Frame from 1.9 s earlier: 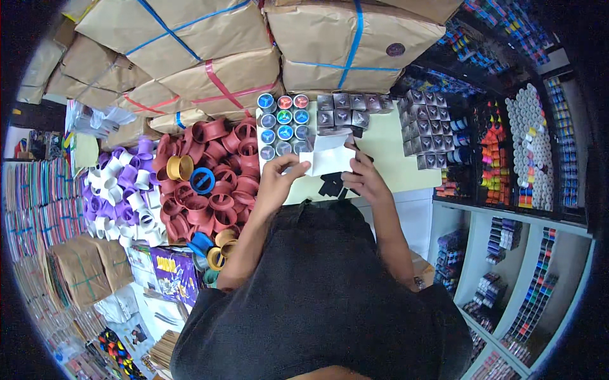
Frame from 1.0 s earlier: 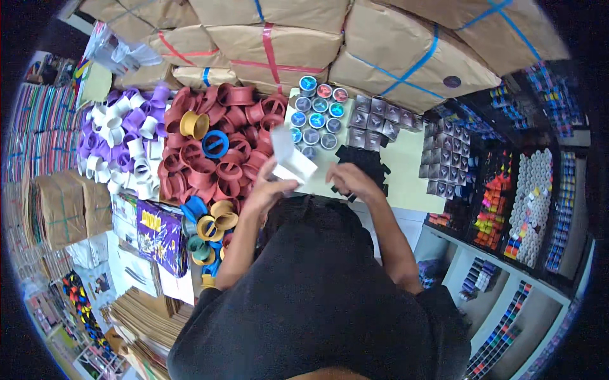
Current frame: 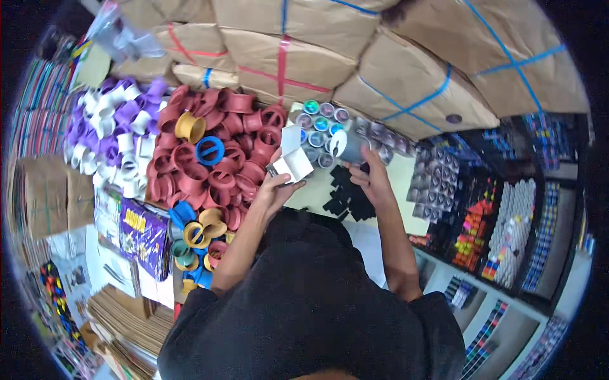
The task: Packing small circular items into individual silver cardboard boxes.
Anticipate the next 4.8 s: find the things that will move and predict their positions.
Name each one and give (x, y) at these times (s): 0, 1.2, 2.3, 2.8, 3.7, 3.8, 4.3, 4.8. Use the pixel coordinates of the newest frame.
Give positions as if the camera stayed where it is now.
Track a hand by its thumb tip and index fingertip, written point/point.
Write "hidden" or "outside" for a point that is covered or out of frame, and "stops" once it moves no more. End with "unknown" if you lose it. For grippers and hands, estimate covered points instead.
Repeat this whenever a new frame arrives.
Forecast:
silver cardboard box: (292, 165) (402, 205) (419, 219) (407, 217) (357, 182) (348, 182) (334, 197) (333, 194)
round spool with holographic label: (348, 147) (399, 204) (415, 217) (404, 215) (356, 182) (344, 181) (333, 196) hidden
left hand: (288, 177)/(287, 149) (384, 183)/(404, 185) (410, 205)/(415, 198) (394, 198)/(403, 197) (334, 164)/(355, 164) (331, 162)/(348, 163) (323, 168)/(342, 177) (337, 216)/(338, 176)
right hand: (361, 146)/(354, 145) (422, 217)/(434, 194) (443, 217)/(448, 208) (425, 207)/(427, 201) (371, 185)/(376, 168) (357, 189)/(366, 167) (343, 197)/(339, 179) (342, 195)/(343, 173)

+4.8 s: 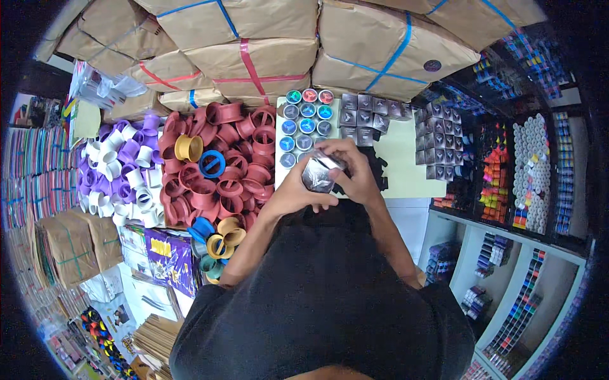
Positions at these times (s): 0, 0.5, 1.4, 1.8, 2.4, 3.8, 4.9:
silver cardboard box: (321, 173) (308, 174) (313, 180) (326, 182) (412, 184) (426, 172) (426, 172)
left hand: (332, 194)/(326, 155) (319, 193)/(308, 156) (320, 201)/(313, 156) (334, 200)/(328, 158) (383, 202)/(386, 177) (399, 202)/(394, 186) (339, 195)/(330, 177)
right hand: (329, 172)/(326, 150) (325, 192)/(320, 158) (326, 188)/(324, 163) (338, 174)/(329, 158) (405, 193)/(412, 174) (404, 180)/(403, 183) (360, 144)/(372, 136)

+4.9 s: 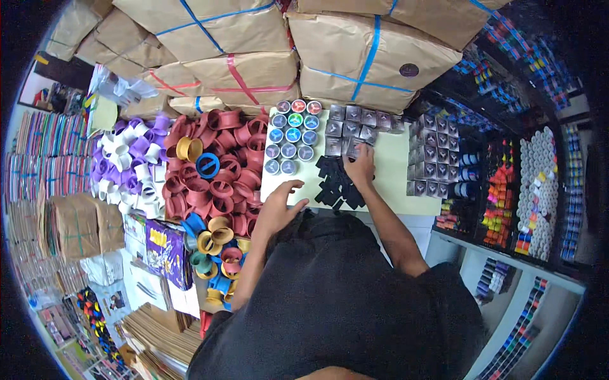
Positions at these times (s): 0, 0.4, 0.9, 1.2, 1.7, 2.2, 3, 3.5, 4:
silver cardboard box: (356, 149) (320, 163) (294, 169) (318, 193) (374, 187) (412, 182) (356, 173) (330, 171) (307, 169)
left hand: (308, 201)/(301, 184) (319, 186)/(315, 151) (305, 189)/(293, 154) (314, 201)/(318, 171) (355, 201)/(364, 174) (396, 207)/(392, 191) (380, 178)/(349, 158) (338, 181)/(324, 155) (316, 184)/(303, 151)
right hand: (345, 156)/(358, 148) (338, 164)/(332, 165) (324, 170)/(324, 159) (336, 182)/(332, 163) (371, 194)/(374, 170) (412, 191)/(413, 164) (368, 194)/(379, 167) (336, 174)/(341, 154) (322, 165)/(304, 163)

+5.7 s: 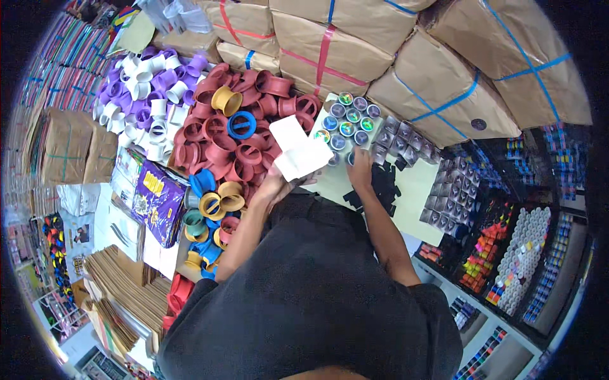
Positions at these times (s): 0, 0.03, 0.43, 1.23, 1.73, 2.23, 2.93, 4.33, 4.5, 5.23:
silver cardboard box: (303, 158) (304, 157) (324, 156) (364, 185) (374, 194) (397, 204) (420, 211) (364, 183) (362, 182) (364, 178)
round spool with holographic label: (353, 159) (353, 158) (352, 154) (374, 188) (377, 194) (399, 204) (421, 212) (364, 183) (362, 182) (363, 178)
small black packet: hidden hidden hidden hidden (392, 189) (428, 196) hidden hidden hidden hidden
left hand: (283, 163)/(302, 146) (279, 159)/(302, 148) (301, 138)/(322, 135) (354, 167)/(365, 172) (362, 176)/(373, 180) (389, 187)/(396, 188) (411, 194)/(410, 192) (354, 155)/(365, 156) (351, 154)/(363, 155) (338, 150)/(367, 161)
right hand: (348, 163)/(353, 147) (350, 161)/(356, 146) (354, 160)/(370, 147) (375, 194)/(384, 180) (392, 192)/(396, 184) (426, 200)/(427, 191) (430, 208)/(434, 201) (379, 177)/(382, 170) (377, 174)/(380, 168) (394, 178)/(387, 171)

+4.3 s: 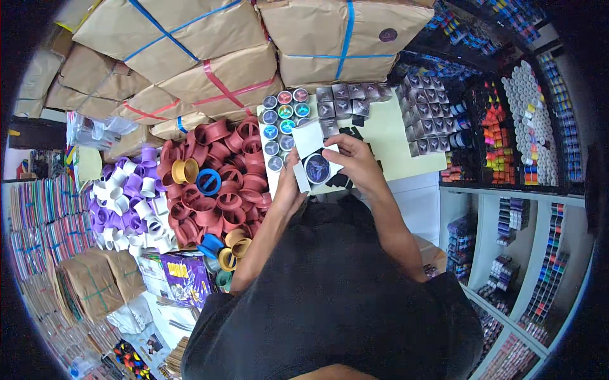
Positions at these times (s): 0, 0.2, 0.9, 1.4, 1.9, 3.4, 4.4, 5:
silver cardboard box: (317, 168) (314, 168) (312, 164) (340, 164) (377, 158) (379, 143) (369, 145) (339, 169)
round spool with holographic label: (317, 168) (314, 168) (312, 164) (341, 166) hidden hidden hidden hidden
left hand: (290, 151)/(306, 143) (288, 152)/(304, 143) (275, 157)/(308, 147) (329, 151)/(346, 149) (350, 134)/(379, 144) (397, 154)/(368, 129) (382, 161)/(360, 125) (353, 186)/(340, 149)
right hand: (324, 154)/(324, 146) (319, 153)/(320, 146) (337, 147)/(327, 145) (348, 156)/(353, 122) (397, 154)/(380, 141) (393, 124)/(388, 126) (383, 151)/(378, 125) (351, 161)/(334, 139)

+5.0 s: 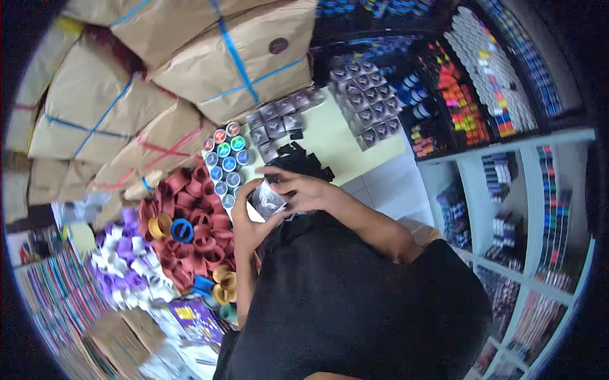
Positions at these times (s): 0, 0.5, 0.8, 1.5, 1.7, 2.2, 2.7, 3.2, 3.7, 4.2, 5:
silver cardboard box: (267, 199) (282, 190) (338, 176) (396, 147) (395, 146) (399, 142) stops
silver cardboard box: (292, 122) (292, 122) (292, 122) (292, 122) (292, 122) (292, 122) (292, 122) (292, 122) (292, 122) (276, 157) (278, 220)
small black packet: (296, 135) (296, 135) (296, 135) (296, 135) (296, 135) (296, 135) (296, 136) (307, 130) hidden hidden hidden
left hand: (284, 212)/(261, 182) (292, 201)/(276, 179) (314, 195)/(303, 171) (323, 185)/(318, 176) (327, 184)/(321, 176) (322, 184)/(314, 178) (284, 210)/(276, 204) (253, 218)/(243, 214) (241, 227)/(232, 223) (257, 210)/(233, 190) (288, 238)/(284, 191)
right hand: (273, 190)/(258, 171) (286, 190)/(289, 180) (333, 185)/(344, 166) (386, 153)/(404, 142) (385, 150)/(403, 142) (383, 141)/(389, 136) (303, 144)/(297, 138) (313, 128)/(314, 125) (306, 119)/(315, 107) (290, 149)/(286, 162) (302, 234)/(276, 201)

